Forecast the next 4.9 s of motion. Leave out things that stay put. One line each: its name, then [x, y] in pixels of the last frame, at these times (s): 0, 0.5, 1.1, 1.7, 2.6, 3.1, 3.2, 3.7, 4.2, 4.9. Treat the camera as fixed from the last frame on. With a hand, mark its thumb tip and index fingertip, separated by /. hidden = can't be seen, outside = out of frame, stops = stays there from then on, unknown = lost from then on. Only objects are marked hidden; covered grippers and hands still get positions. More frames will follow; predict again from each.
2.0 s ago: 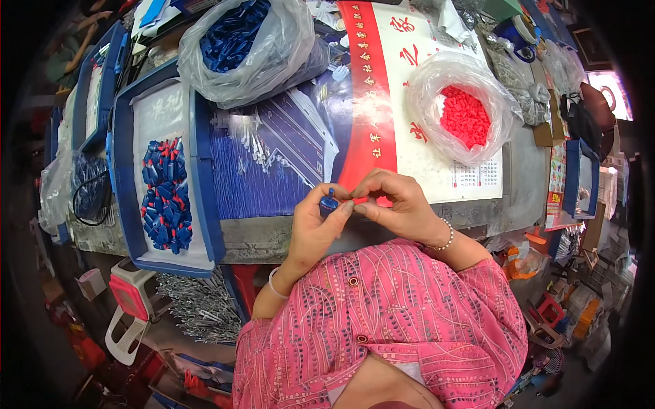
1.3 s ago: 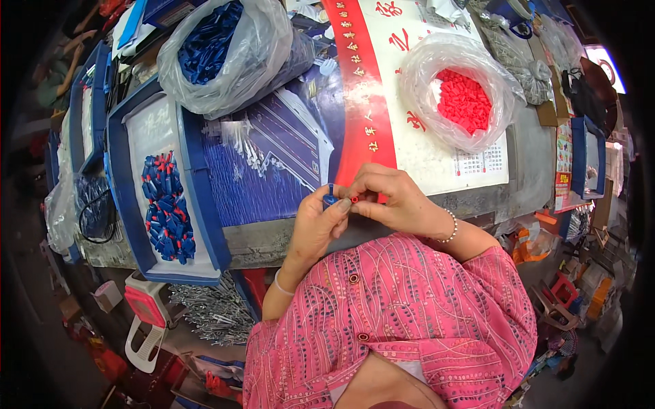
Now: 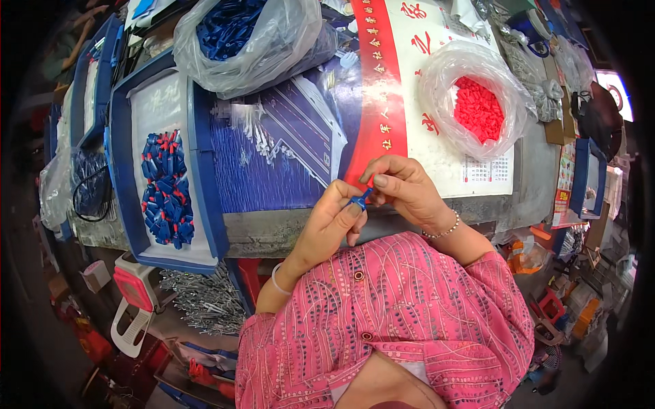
small blue plastic bottle: [357, 203] [356, 206] [361, 219] [363, 222] [375, 233] [367, 224] [365, 219] [365, 223] [363, 212] [363, 206]
small red cap: [370, 184] [370, 188] [383, 208] hidden hidden hidden hidden hidden hidden hidden
left hand: [357, 205]/[360, 200] [354, 205]/[360, 203] [363, 220]/[367, 217] [371, 231]/[362, 213] [368, 236]/[363, 219] [371, 235]/[368, 226] [371, 230]/[366, 219] [366, 228]/[363, 226] [365, 219]/[365, 204] [362, 216]/[355, 206]
right hand: [377, 180]/[367, 177] [375, 185]/[368, 182] [384, 215]/[379, 196] [390, 225]/[387, 208] [376, 223]/[393, 239] [384, 233]/[392, 221] [377, 227]/[386, 222] [381, 232]/[383, 215] [373, 216]/[384, 212] [365, 207]/[378, 222]

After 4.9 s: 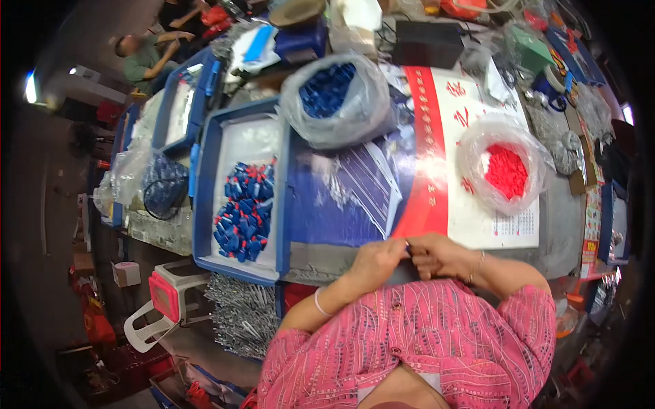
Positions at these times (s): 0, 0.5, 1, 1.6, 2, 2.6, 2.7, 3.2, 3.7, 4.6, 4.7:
small blue plastic bottle: [407, 248] [393, 250] [395, 257] [398, 258] [381, 242] hidden hidden hidden hidden hidden hidden
small red cap: hidden [407, 244] [401, 243] [393, 240] [388, 239] hidden hidden hidden hidden hidden hidden
small blue plastic bottle: hidden hidden hidden hidden hidden hidden hidden [348, 109] [401, 216] [395, 242] [394, 242]
left hand: [405, 257]/[401, 247] [394, 255]/[398, 256] [403, 263]/[398, 253] [403, 265]/[400, 257] [377, 248]/[372, 236] [298, 233]/[293, 222] [348, 239]/[348, 229] [359, 245]/[362, 235] [389, 222]/[403, 213] [394, 247]/[399, 239] [394, 248]/[399, 239]
right hand: [409, 246]/[418, 261] [413, 250]/[415, 234] [407, 264]/[416, 256] [412, 268]/[415, 250] [396, 233]/[401, 259] [395, 168]/[398, 172] [347, 121]/[348, 117] [353, 86]/[351, 89] [408, 193]/[404, 197] [489, 149]/[489, 143] [489, 149]/[489, 143]

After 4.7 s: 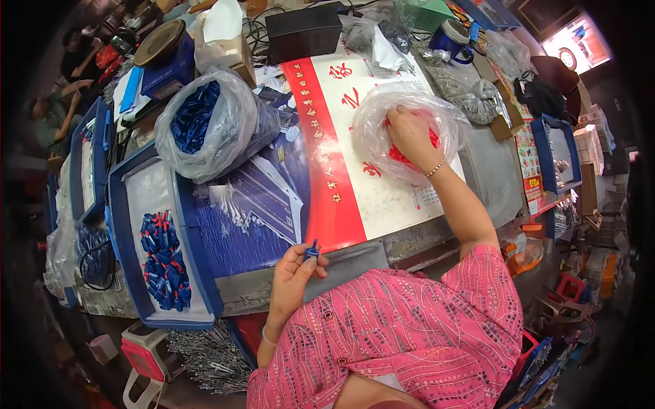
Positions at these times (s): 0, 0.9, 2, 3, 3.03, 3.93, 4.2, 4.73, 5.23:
small blue plastic bottle: [311, 254] [316, 250] [320, 265] [332, 267] [332, 267] [323, 263] [323, 264] [323, 267] [312, 261]
left hand: [312, 260]/[315, 249] [317, 258]/[322, 241] [325, 272]/[328, 255] [331, 277]/[327, 261] [330, 277]/[326, 260] [324, 266]/[326, 250] [325, 271]/[331, 255] [324, 271]/[335, 261] [314, 269]/[312, 253]
right hand: [392, 126]/[391, 120] [345, 234]/[348, 221] [347, 255]/[342, 248] [339, 267]/[356, 268] [339, 268]/[354, 266] [336, 266]/[341, 256] [338, 269]/[345, 257] [339, 270]/[334, 256] [320, 257]/[337, 262]

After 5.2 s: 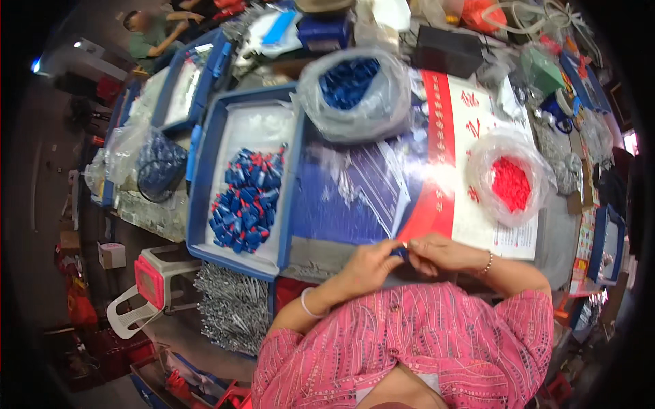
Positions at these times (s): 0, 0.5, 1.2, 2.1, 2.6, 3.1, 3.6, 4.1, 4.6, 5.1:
small blue plastic bottle: [400, 252] [395, 256] [397, 263] [390, 254] [397, 251] [392, 253] [350, 230] hidden hidden hidden
small red cap: hidden hidden hidden [405, 249] [392, 239] [378, 229] [364, 219] hidden hidden hidden
left hand: [398, 259]/[403, 244] [396, 260]/[403, 253] [398, 269]/[399, 259] [391, 260]/[395, 249] [394, 262]/[394, 244] [391, 261]/[394, 249] [354, 237]/[356, 221] [246, 220]/[230, 206] [347, 241]/[346, 226] [362, 243]/[364, 228]
right hand: [413, 250]/[422, 261] [413, 260]/[415, 243] [411, 264]/[417, 252] [410, 254]/[413, 244] [405, 239]/[413, 260] [401, 257]/[405, 247] [415, 209]/[411, 237] [401, 167]/[403, 161] [349, 90]/[334, 88] [357, 86]/[346, 75]

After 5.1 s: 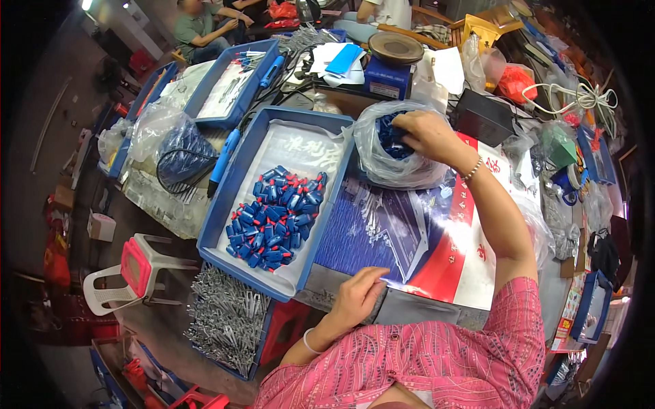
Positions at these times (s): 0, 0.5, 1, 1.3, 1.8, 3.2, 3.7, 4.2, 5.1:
small blue plastic bottle: hidden hidden [428, 182] [426, 249] [423, 279] [432, 293] [431, 295] [428, 301] [430, 310]
small red cap: hidden hidden hidden hidden hidden hidden [451, 278] [447, 297] [443, 309]
left hand: [380, 284]/[385, 271] [349, 402]/[373, 391] outside [408, 277]/[407, 252] [425, 287]/[426, 271] [432, 299]/[436, 291] [430, 300]/[435, 295] [427, 306]/[433, 298] [425, 318]/[431, 302]
right hand: [405, 139]/[397, 126] [416, 126]/[416, 114] [437, 175]/[426, 167] [443, 232]/[429, 235] [434, 277]/[426, 275] [464, 271]/[456, 268] [459, 275]/[454, 276] [452, 292]/[452, 286] [440, 321]/[443, 309]

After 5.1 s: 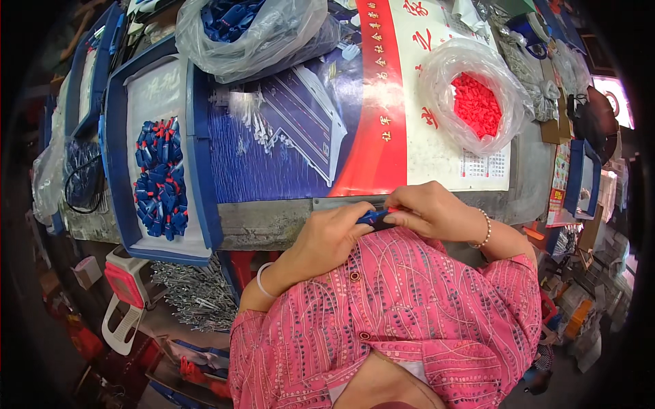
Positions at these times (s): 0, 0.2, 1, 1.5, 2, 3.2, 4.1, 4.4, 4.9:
small blue plastic bottle: [372, 218] [371, 216] [369, 219] [370, 219] [368, 219] [362, 206] [378, 182] [356, 176] [347, 196]
left hand: [370, 229]/[370, 207] [369, 227]/[369, 207] [367, 227]/[368, 206] [363, 224]/[364, 205] [364, 231]/[372, 215] [352, 213]/[357, 194] [377, 197]/[372, 185] [367, 190]/[364, 183] [347, 210]/[354, 199]
right hand: [392, 228]/[393, 210] [393, 221]/[399, 202] [389, 226]/[396, 210] [385, 230]/[394, 223] [389, 235]/[393, 209] [367, 201]/[389, 221] [379, 181]/[387, 187] [371, 175]/[377, 164] [359, 200]/[367, 190]

